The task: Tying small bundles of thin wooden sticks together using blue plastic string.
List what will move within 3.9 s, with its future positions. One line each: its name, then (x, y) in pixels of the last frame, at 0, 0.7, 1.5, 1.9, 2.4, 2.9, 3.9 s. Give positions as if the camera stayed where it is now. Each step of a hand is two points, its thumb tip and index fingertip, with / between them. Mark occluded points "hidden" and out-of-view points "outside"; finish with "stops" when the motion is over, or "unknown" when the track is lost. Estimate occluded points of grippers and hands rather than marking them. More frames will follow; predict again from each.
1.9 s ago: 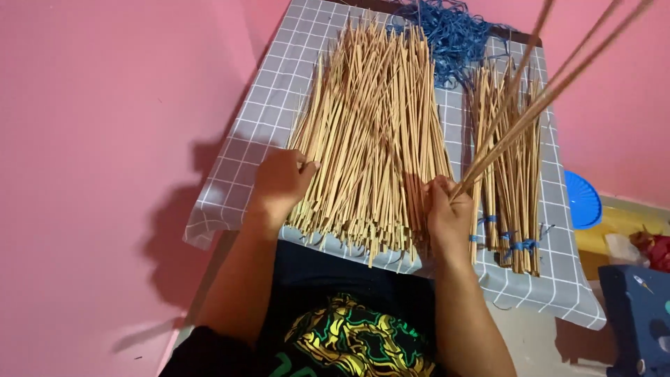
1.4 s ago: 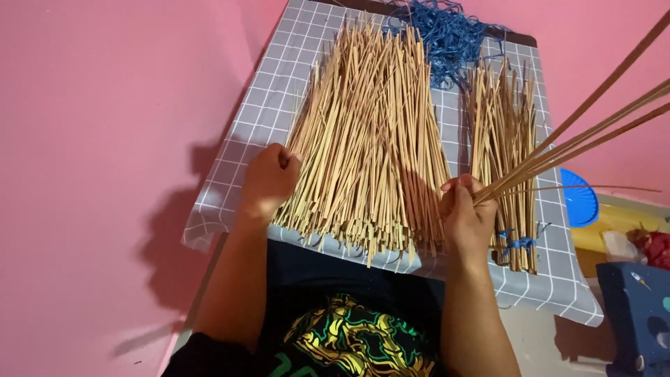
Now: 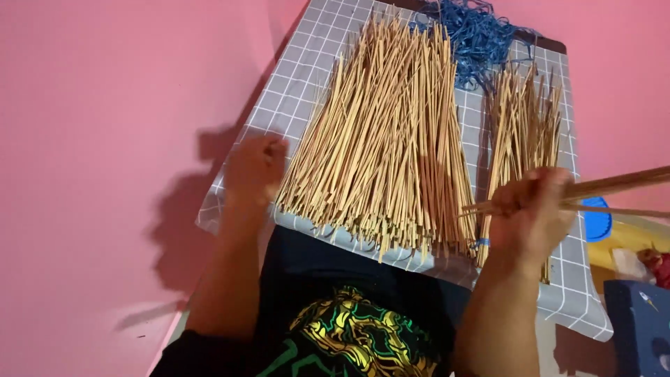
small bundle of thin wooden sticks: (612, 184) (532, 119) (557, 130) (627, 202) (570, 172) (602, 220) (636, 188)
left hand: (288, 147)/(286, 157) (287, 160)/(282, 155) (369, 199)/(378, 200) (331, 175)/(332, 165) (305, 159)/(300, 166) (276, 156)/(273, 162) (373, 222)/(380, 206)
right hand: (554, 166)/(533, 180) (462, 180)/(450, 189) (432, 190)/(420, 184) (582, 186)/(544, 185) (462, 182)/(449, 201) (523, 190)/(502, 205) (535, 177)/(506, 187)

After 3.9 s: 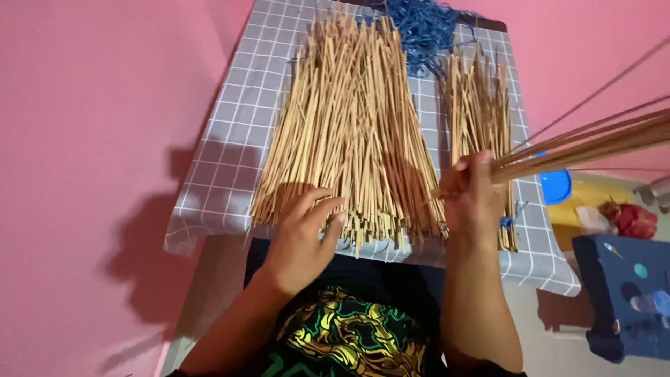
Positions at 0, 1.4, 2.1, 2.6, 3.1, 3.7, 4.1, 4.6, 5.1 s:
small bundle of thin wooden sticks: (576, 150) (247, 149) (289, 137) (262, 188) (257, 165) (273, 188) (274, 209) (274, 213) (261, 230)
piece of blue plastic string: hidden hidden hidden hidden (421, 33) (379, 126) (390, 159) (372, 171) (407, 227)
left hand: (343, 219)/(347, 202) (330, 164)/(334, 203) (373, 255)/(381, 236) (358, 174)/(348, 184) (334, 146)/(329, 157) (369, 150)/(377, 143) (362, 175)/(391, 140) (363, 173)/(379, 142) (374, 236)/(400, 218)
right hand: (488, 152)/(463, 165) (414, 213)/(397, 185) (387, 230)/(389, 237) (400, 149)/(401, 146) (428, 26)/(424, 30) (413, 136)/(378, 128) (416, 198)/(389, 195) (402, 236)/(382, 216) (421, 186)/(409, 188)

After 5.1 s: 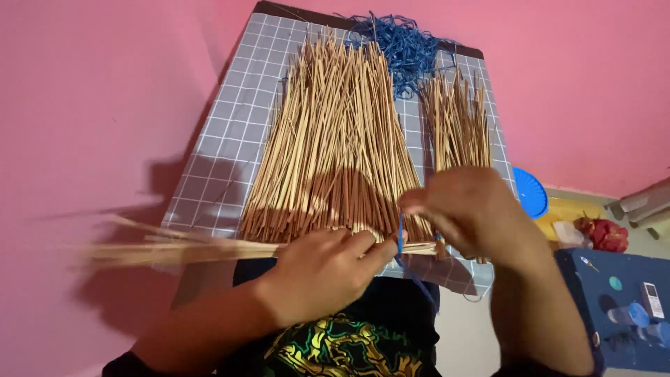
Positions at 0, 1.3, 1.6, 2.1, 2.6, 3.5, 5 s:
small bundle of thin wooden sticks: (256, 250) (238, 251) (200, 244) (370, 128) (374, 143) (387, 156) (374, 167)
piece of blue plastic string: (400, 247) (339, 221) (353, 248) (389, 241) (385, 253) (382, 248) (378, 231)
left hand: (369, 256)/(393, 238) (331, 224)/(343, 213) (343, 250)/(337, 267) (377, 244)/(382, 238) (377, 248)/(370, 241) (374, 238)/(385, 244) (374, 234)/(379, 230)
right hand: (413, 208)/(401, 209) (356, 240)/(356, 236) (360, 245)/(361, 246) (404, 239)/(399, 238) (398, 259)/(397, 249) (386, 255)/(388, 238) (375, 240)/(374, 235)

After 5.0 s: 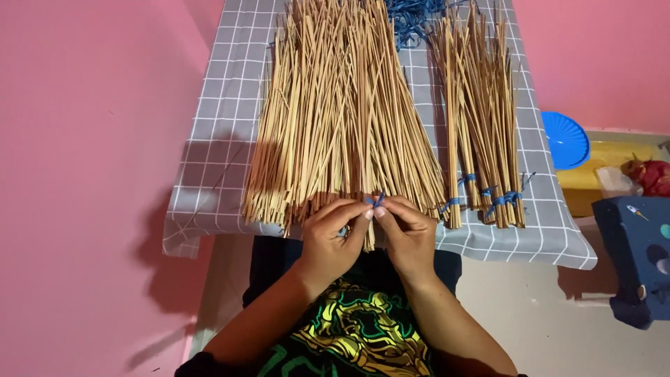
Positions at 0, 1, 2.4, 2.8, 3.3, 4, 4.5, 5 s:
small bundle of thin wooden sticks: (365, 131) (366, 140) (372, 134) (399, 168) (668, 199) (499, 128) (487, 126) (486, 130)
piece of blue plastic string: (376, 202) (370, 222) (376, 215) (397, 265) hidden hidden (500, 194) (500, 207)
left hand: (368, 206)/(374, 202) (368, 229)/(350, 207) (364, 217)/(371, 218) (350, 239)/(360, 232) (264, 214)/(268, 208) (239, 178)/(235, 173) (232, 186)/(234, 188) (213, 184)/(210, 184)
right hand: (376, 210)/(374, 205) (374, 222)/(369, 219) (408, 212)/(402, 205) (402, 259)/(394, 223) (573, 214)/(581, 207) (498, 190)/(506, 182) (504, 197)/(517, 191) (513, 203)/(530, 189)

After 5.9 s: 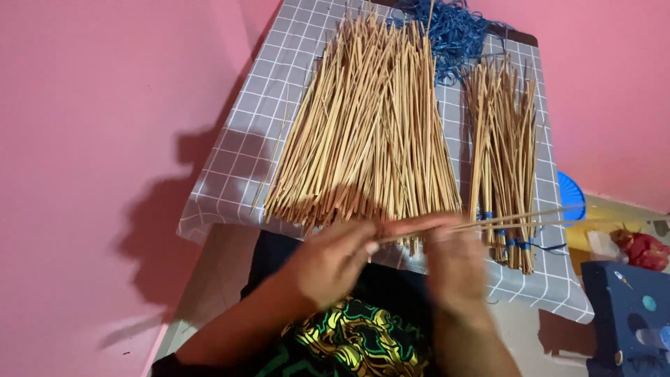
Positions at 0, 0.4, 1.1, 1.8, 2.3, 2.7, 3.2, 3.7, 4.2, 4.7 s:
small bundle of thin wooden sticks: (482, 224) (551, 160) (573, 200) (583, 210) (550, 167) (521, 195) (555, 172) (566, 180) (485, 221) (567, 167)
left hand: (366, 245)/(369, 217) (267, 159)/(257, 168) (227, 160)/(219, 147) (265, 182)/(259, 175) (239, 194)/(229, 196) (330, 218)/(330, 207) (277, 166)/(270, 178) (262, 163)/(258, 168) (383, 247)/(391, 231) (286, 172)/(276, 175)
right hand: (443, 217)/(412, 227) (481, 189)/(463, 190) (492, 210)/(473, 202) (570, 204)/(548, 196) (458, 190)/(442, 212) (402, 219)/(392, 213) (486, 183)/(467, 196) (473, 190)/(450, 199) (425, 209)/(392, 214) (478, 187)/(450, 197)

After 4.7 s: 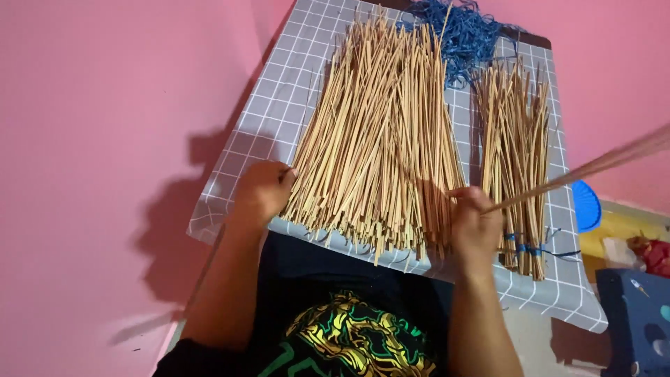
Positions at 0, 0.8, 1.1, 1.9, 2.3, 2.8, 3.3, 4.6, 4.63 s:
small bundle of thin wooden sticks: (581, 173) (573, 134) (572, 139) (553, 179) (550, 174) (559, 152) (541, 119) (518, 129) (517, 128)
left hand: (296, 174)/(286, 177) (282, 170)/(276, 176) (255, 165)/(255, 177) (378, 219)/(385, 220) (390, 232)/(402, 222) (299, 162)/(285, 176) (279, 155)/(278, 161) (387, 214)/(386, 215) (385, 215)/(382, 215)
right hand: (489, 192)/(459, 201) (463, 189)/(439, 200) (465, 190)/(440, 201) (402, 201)/(388, 211) (430, 200)/(412, 207) (477, 184)/(468, 200) (492, 184)/(478, 171) (401, 206)/(398, 207) (400, 207)/(397, 208)

